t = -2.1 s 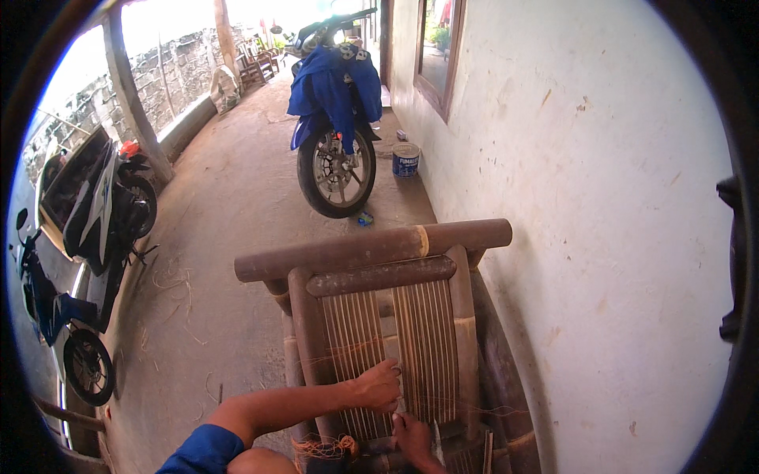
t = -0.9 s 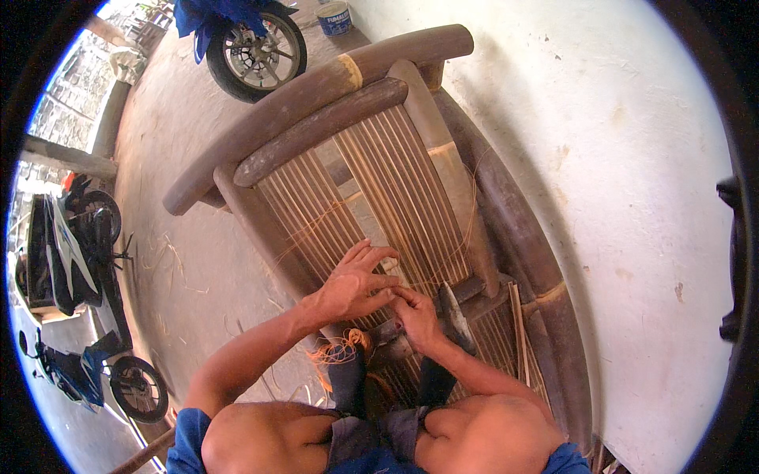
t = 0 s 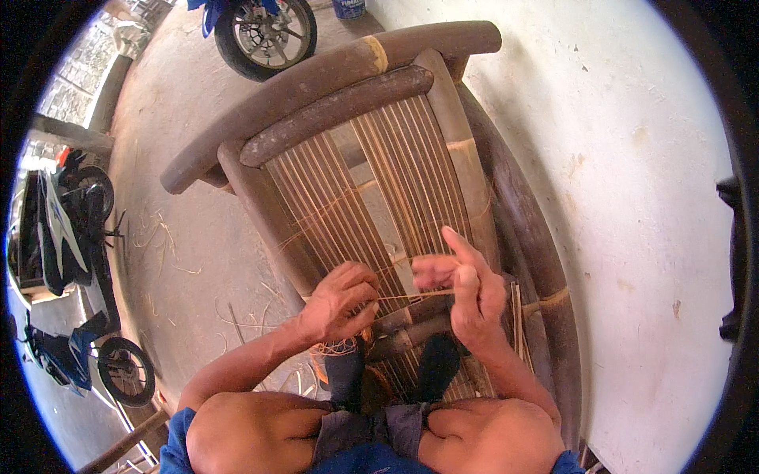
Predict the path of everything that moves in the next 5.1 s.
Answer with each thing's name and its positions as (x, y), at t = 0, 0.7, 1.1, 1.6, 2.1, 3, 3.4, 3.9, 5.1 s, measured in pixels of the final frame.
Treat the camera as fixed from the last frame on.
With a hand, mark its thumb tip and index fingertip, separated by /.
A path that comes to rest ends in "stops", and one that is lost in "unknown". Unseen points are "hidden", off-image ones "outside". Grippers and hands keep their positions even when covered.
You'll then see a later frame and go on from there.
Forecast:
thin orange binding cord: (409, 296) (475, 266) (420, 259) (406, 270) (414, 267) (461, 276) (461, 276) (431, 284) (423, 282)
thin bamboo slat: hidden hidden hidden hidden (384, 202) (389, 214) (385, 214) (372, 219) (373, 222)
left hand: (374, 308)/(377, 297) (388, 276)/(381, 260) (383, 274)/(378, 259) (385, 281)/(397, 260) (396, 302)/(396, 287) (377, 252)/(398, 233) (387, 251)/(396, 233) (386, 255)/(385, 249) (389, 260)/(388, 250)
right hand: (448, 269)/(435, 240) (586, 325)/(619, 299) (412, 283)/(415, 257) (402, 277)/(408, 297) (382, 282)/(392, 305) (420, 293)/(422, 290) (421, 290)/(417, 291) (420, 292)/(415, 296) (413, 278)/(407, 289)

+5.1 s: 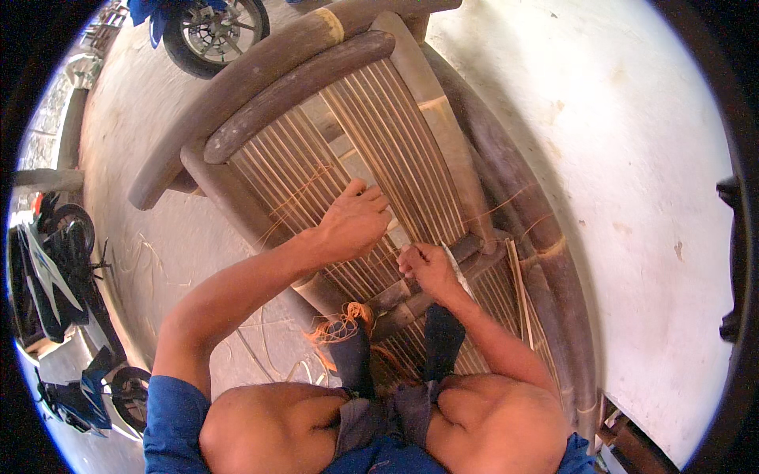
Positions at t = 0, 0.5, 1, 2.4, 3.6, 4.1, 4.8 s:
thin orange binding cord: (415, 251) (410, 268) (400, 262) (408, 254) (449, 254) (411, 226) (415, 226)
left hand: (376, 234)/(373, 224) (378, 233)/(379, 224) (380, 232)/(374, 227) (376, 238)/(373, 229) (382, 242)/(374, 228) (395, 221)/(372, 229) (387, 230)/(365, 231)
right hand: (404, 249)/(400, 261) (401, 278)/(403, 274) (382, 275)/(394, 280) (402, 268)/(401, 260) (488, 258)/(489, 283) (405, 251)/(402, 250) (381, 230)/(372, 245)

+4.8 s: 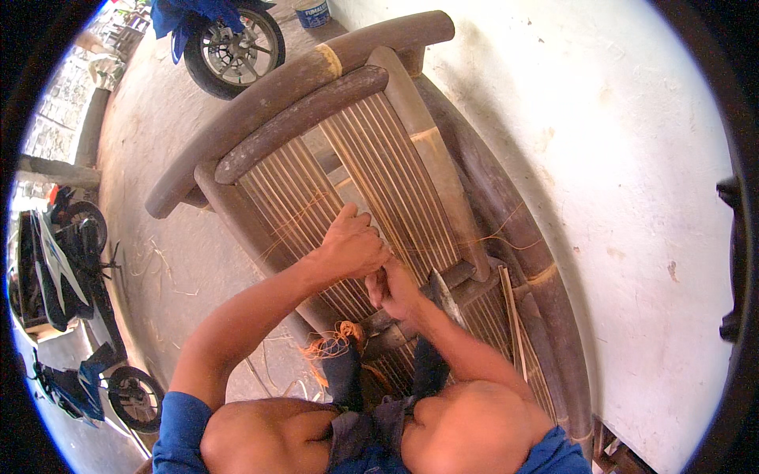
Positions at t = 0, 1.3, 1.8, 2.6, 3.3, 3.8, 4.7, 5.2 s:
thin orange binding cord: (409, 251) (402, 240) (418, 241) (472, 322) (460, 246) (475, 325) (323, 282) (325, 268)
thin orange binding cord: (299, 214) (299, 214) (299, 214) (299, 214) (299, 214) (299, 214) (294, 223) (317, 133)
left hand: (382, 255)/(362, 254) (368, 274)/(371, 264) (376, 274)/(383, 248) (401, 287)/(398, 270) (409, 243)/(385, 253) (428, 305)/(416, 298) (340, 272)/(329, 277) (326, 210)/(316, 197)
right hand: (377, 254)/(368, 268) (386, 250)/(395, 246) (480, 327)/(484, 256) (580, 357)/(554, 392) (601, 244)/(579, 299) (578, 331)/(564, 365) (320, 237)/(301, 219) (350, 132)/(345, 149)

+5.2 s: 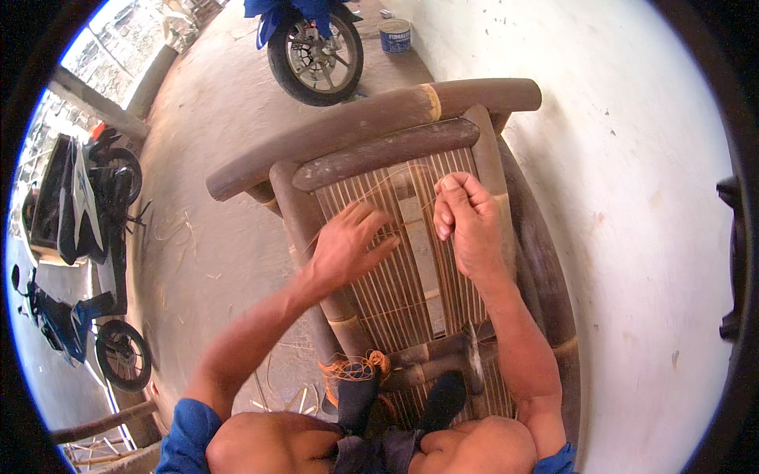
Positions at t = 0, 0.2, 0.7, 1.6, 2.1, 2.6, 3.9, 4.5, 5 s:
thin orange binding cord: (409, 172) (423, 174) (413, 228) (417, 234) (420, 264) (422, 231) (450, 289) (412, 226) (411, 227)
left hand: (392, 243)/(385, 228) (413, 213)/(408, 203) (417, 207)/(395, 208) (422, 226)/(397, 226) (408, 229)/(391, 218) (418, 223)/(413, 222) (387, 320)/(383, 311) (397, 243)/(411, 217) (396, 242)/(404, 222)
right hand: (442, 181)/(431, 195) (445, 195)/(435, 198) (404, 240)/(406, 230) (402, 229)/(394, 239) (416, 302)/(428, 306) (421, 234)/(409, 248) (510, 261)/(510, 257) (425, 262)/(420, 257) (414, 240)/(416, 259)

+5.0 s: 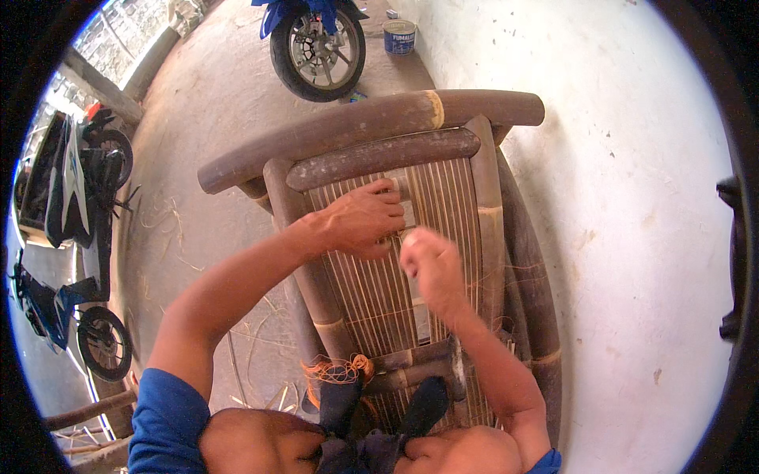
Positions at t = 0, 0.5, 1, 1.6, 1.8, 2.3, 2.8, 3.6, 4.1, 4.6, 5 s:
thin orange binding cord: (404, 233) (396, 194) (399, 248) (432, 265) (432, 265) (432, 265) (447, 285) (434, 235) (441, 222) (424, 241) (423, 236)
thin bamboo slat: hidden hidden (417, 241) (424, 250) (423, 254) (407, 261) (408, 258) (407, 262) hidden hidden hidden
left hand: (387, 246)/(396, 227) (395, 224)/(393, 214) (393, 224)/(390, 215) (393, 227)/(417, 207) (392, 227)/(415, 206) (393, 224)/(393, 213) (392, 229)/(391, 219) (420, 205)/(399, 214) (426, 228)/(386, 223) (408, 232)/(393, 223) (412, 228)/(405, 225)
right hand: (407, 248)/(407, 267) (385, 185)/(395, 204) (386, 270)/(399, 287) (447, 314)/(438, 312) (435, 329)/(434, 320) (425, 331)/(423, 320) (468, 329)/(460, 336) (427, 256)/(425, 248) (407, 218)/(397, 223) (405, 258)/(413, 261) (418, 244)/(408, 249)

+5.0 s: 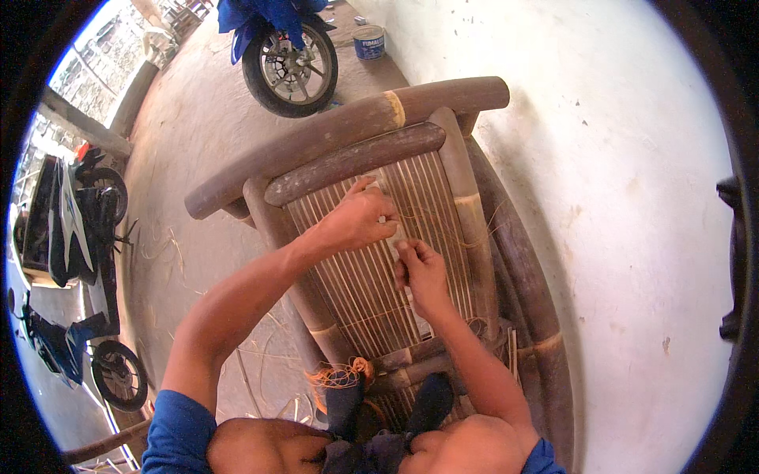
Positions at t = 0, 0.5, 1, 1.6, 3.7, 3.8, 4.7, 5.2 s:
thin orange binding cord: (382, 314) (382, 314) (382, 314) (382, 314) (382, 314) (382, 314) (416, 321) (417, 316)
thin orange binding cord: (401, 233) (400, 230) (449, 288) (385, 278) (397, 213) (399, 209) (404, 221) (404, 221)
left hand: (392, 228)/(386, 226) (379, 243)/(374, 235) (365, 289)/(358, 283) (392, 336)/(387, 328) (375, 224)/(383, 212) (374, 227)/(383, 212) (395, 301)/(396, 295) (408, 308)/(398, 297)
right hand: (400, 243)/(393, 249) (388, 237)/(388, 242) (600, 265)/(606, 210) (378, 259)/(380, 268) (399, 197)/(403, 217) (408, 190)/(410, 207) (400, 336)/(418, 331) (397, 337)/(405, 328)

